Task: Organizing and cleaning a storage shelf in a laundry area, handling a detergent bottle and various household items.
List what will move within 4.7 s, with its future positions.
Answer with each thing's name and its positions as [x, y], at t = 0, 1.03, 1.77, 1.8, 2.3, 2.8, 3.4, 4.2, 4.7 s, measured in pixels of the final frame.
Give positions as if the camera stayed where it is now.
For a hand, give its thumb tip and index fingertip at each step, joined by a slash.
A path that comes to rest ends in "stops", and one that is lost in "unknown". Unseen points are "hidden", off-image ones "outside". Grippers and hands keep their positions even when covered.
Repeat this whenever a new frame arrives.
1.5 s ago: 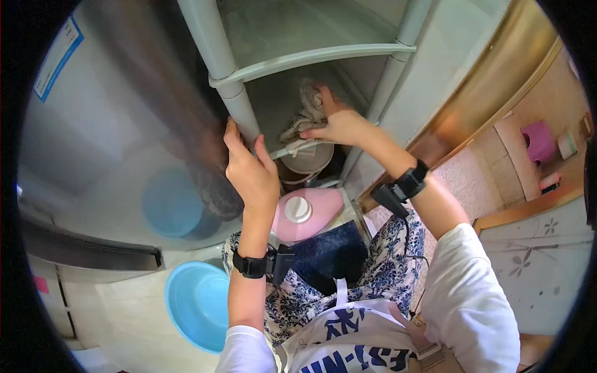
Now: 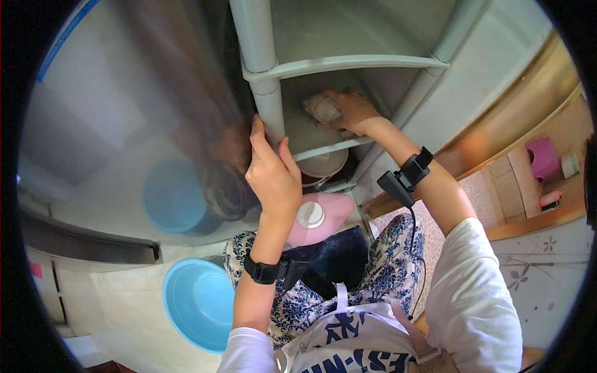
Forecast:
beige checked cleaning cloth: [322, 109] [336, 109] [313, 121] [313, 126] [350, 111] [314, 135] [354, 128] [330, 99] [331, 136]
right hand: [330, 132]/[325, 93] [338, 108]/[340, 76] [312, 107]/[309, 109] [315, 100]/[301, 109] [357, 110]/[355, 81] [315, 144]/[304, 121] [370, 149]/[368, 111] [347, 104]/[339, 90] [373, 146]/[339, 129]

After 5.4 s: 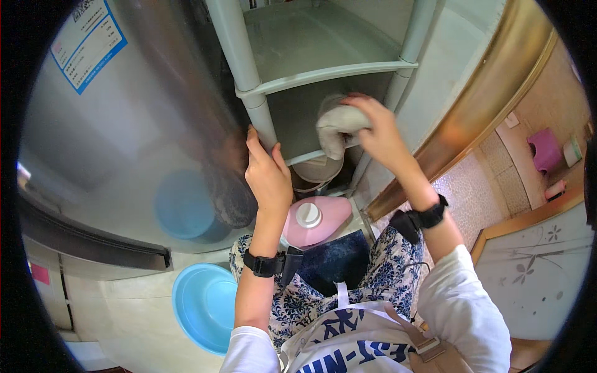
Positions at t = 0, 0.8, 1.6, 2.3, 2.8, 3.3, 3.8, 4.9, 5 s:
beige checked cleaning cloth: [338, 124] [330, 113] [371, 177] [378, 196] [358, 224] [369, 240] [374, 233] [337, 201] [358, 212]
left hand: [274, 146]/[253, 126] [279, 146]/[258, 125] [266, 158]/[260, 154] [371, 190]/[371, 188] [458, 219]/[464, 212] [375, 246]/[369, 216] [368, 241]/[361, 224] [315, 223]/[299, 209] [315, 223]/[299, 210]
right hand: [358, 130]/[344, 100] [324, 107]/[326, 95] [403, 159]/[379, 146] [391, 183]/[377, 172] [378, 212]/[362, 208] [390, 224]/[369, 220] [374, 234]/[370, 220] [343, 212]/[338, 196] [363, 217]/[361, 203]

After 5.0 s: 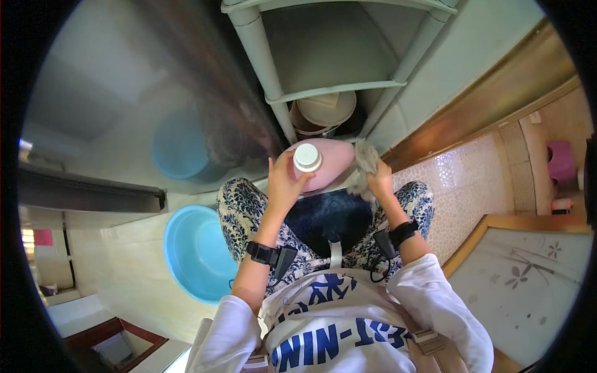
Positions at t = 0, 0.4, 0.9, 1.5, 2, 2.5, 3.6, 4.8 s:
beige checked cleaning cloth: [364, 168] [370, 163] [378, 198] [390, 202] [277, 166] [285, 207] [314, 109] [336, 99]
pink detergent bottle: [316, 165] [323, 164] [304, 167] [304, 167] [318, 164] [315, 166] [339, 153] [279, 155]
left hand: [312, 173]/[296, 155] [312, 164]/[297, 140] [359, 151]/[355, 148] [371, 195]/[372, 165] [278, 191]/[267, 166] [276, 199]/[268, 191] [311, 116]/[313, 98] [244, 163]/[247, 141]
right hand: [369, 174]/[369, 158] [370, 163]/[376, 149] [382, 193]/[384, 182] [396, 202]/[400, 187] [351, 156]/[358, 137] [336, 159]/[340, 154] [381, 134]/[384, 140] [336, 97]/[335, 89]

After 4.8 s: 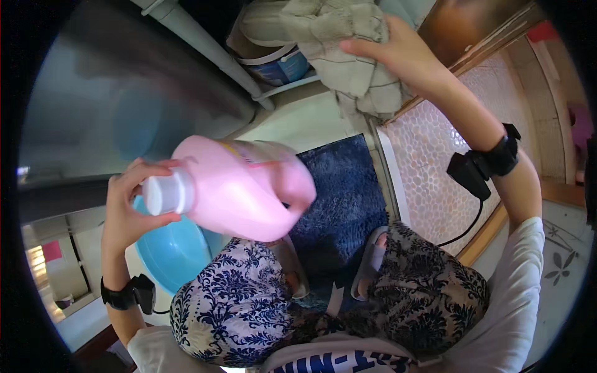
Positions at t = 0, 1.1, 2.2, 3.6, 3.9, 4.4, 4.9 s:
beige checked cleaning cloth: [343, 51] [356, 150] [345, 150] [344, 156] [346, 155] [357, 156] [404, 212]
pink detergent bottle: [238, 186] [202, 180] stops
white lidded bucket with blue label: [271, 42] [288, 22] [292, 20] [285, 31] [286, 31] [310, 40] [336, 168]
left hand: [176, 221]/[170, 180] [267, 57]/[278, 46] [269, 45]/[277, 40] [266, 77]/[255, 58] [272, 70]/[264, 67] [283, 91]/[281, 84] [288, 192]/[291, 180]
right hand: [341, 47]/[337, 30] [361, 162]/[362, 137] [353, 163]/[352, 141] [355, 170]/[351, 150] [354, 168]/[351, 148] [364, 169]/[363, 150] [426, 215]/[411, 204]

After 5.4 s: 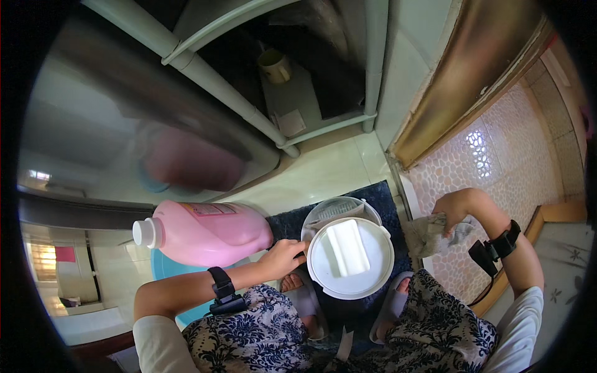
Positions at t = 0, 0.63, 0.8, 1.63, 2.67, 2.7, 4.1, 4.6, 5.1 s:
beige checked cleaning cloth: [431, 233] [414, 219] [408, 214] [399, 220] [404, 220] [404, 220] [411, 219] [407, 216] [436, 235]
folded black mat: [334, 82] [334, 82] [334, 82] [331, 86] [280, 185] [280, 185] [279, 180] [295, 177] [295, 177]
left hand: [305, 258]/[310, 248] [308, 119]/[308, 102] [341, 83]/[332, 63] [296, 72]/[313, 58] [224, 263]/[247, 243] [224, 263]/[247, 243] [240, 269]/[250, 243] [268, 209]/[277, 183] [318, 55]/[311, 43]
right hand: [447, 239]/[440, 228] [431, 228]/[422, 213] [426, 225]/[417, 207] [416, 231]/[408, 210] [422, 231]/[411, 215] [422, 231]/[411, 215] [426, 231]/[419, 215] [422, 228]/[414, 206] [447, 252]/[447, 232]

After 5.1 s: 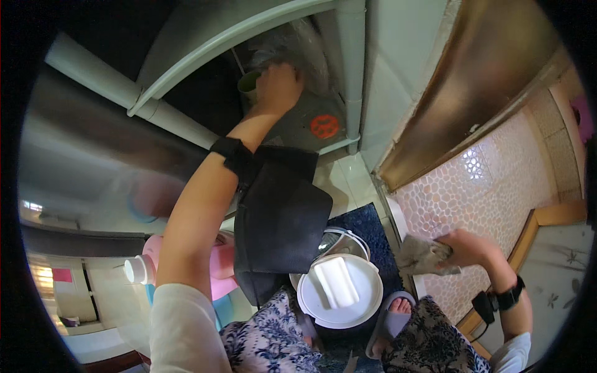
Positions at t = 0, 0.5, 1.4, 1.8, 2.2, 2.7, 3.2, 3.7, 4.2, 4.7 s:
beige checked cleaning cloth: [424, 256] [432, 273] [390, 236] [412, 232] [403, 233] [417, 239] [404, 231] [392, 220] [387, 221] [373, 223]
clear plastic bag of white items: [310, 58] [311, 70] [296, 176] [332, 165] [305, 162] [349, 185] [335, 155] stops
cream mug with green interior: [250, 88] [250, 88] [250, 88] [250, 88] [250, 88] [250, 88] [250, 82] [288, 95] [297, 105] [281, 108]
left hand: [299, 79]/[291, 65] [304, 43]/[294, 31] [265, 188]/[290, 131] [388, 217]/[413, 157] [375, 187]/[372, 112] [365, 164]/[341, 174] [272, 94]/[266, 86] [309, 98]/[302, 91] [313, 82]/[302, 83] [137, 350]/[129, 322]
right hand: [436, 272]/[435, 252] [443, 289]/[444, 270] [407, 250]/[398, 230] [411, 245]/[409, 223] [410, 246]/[405, 225] [431, 252]/[432, 235] [428, 266]/[417, 233] [412, 247]/[407, 218] [414, 248]/[402, 219] [397, 245]/[393, 218]

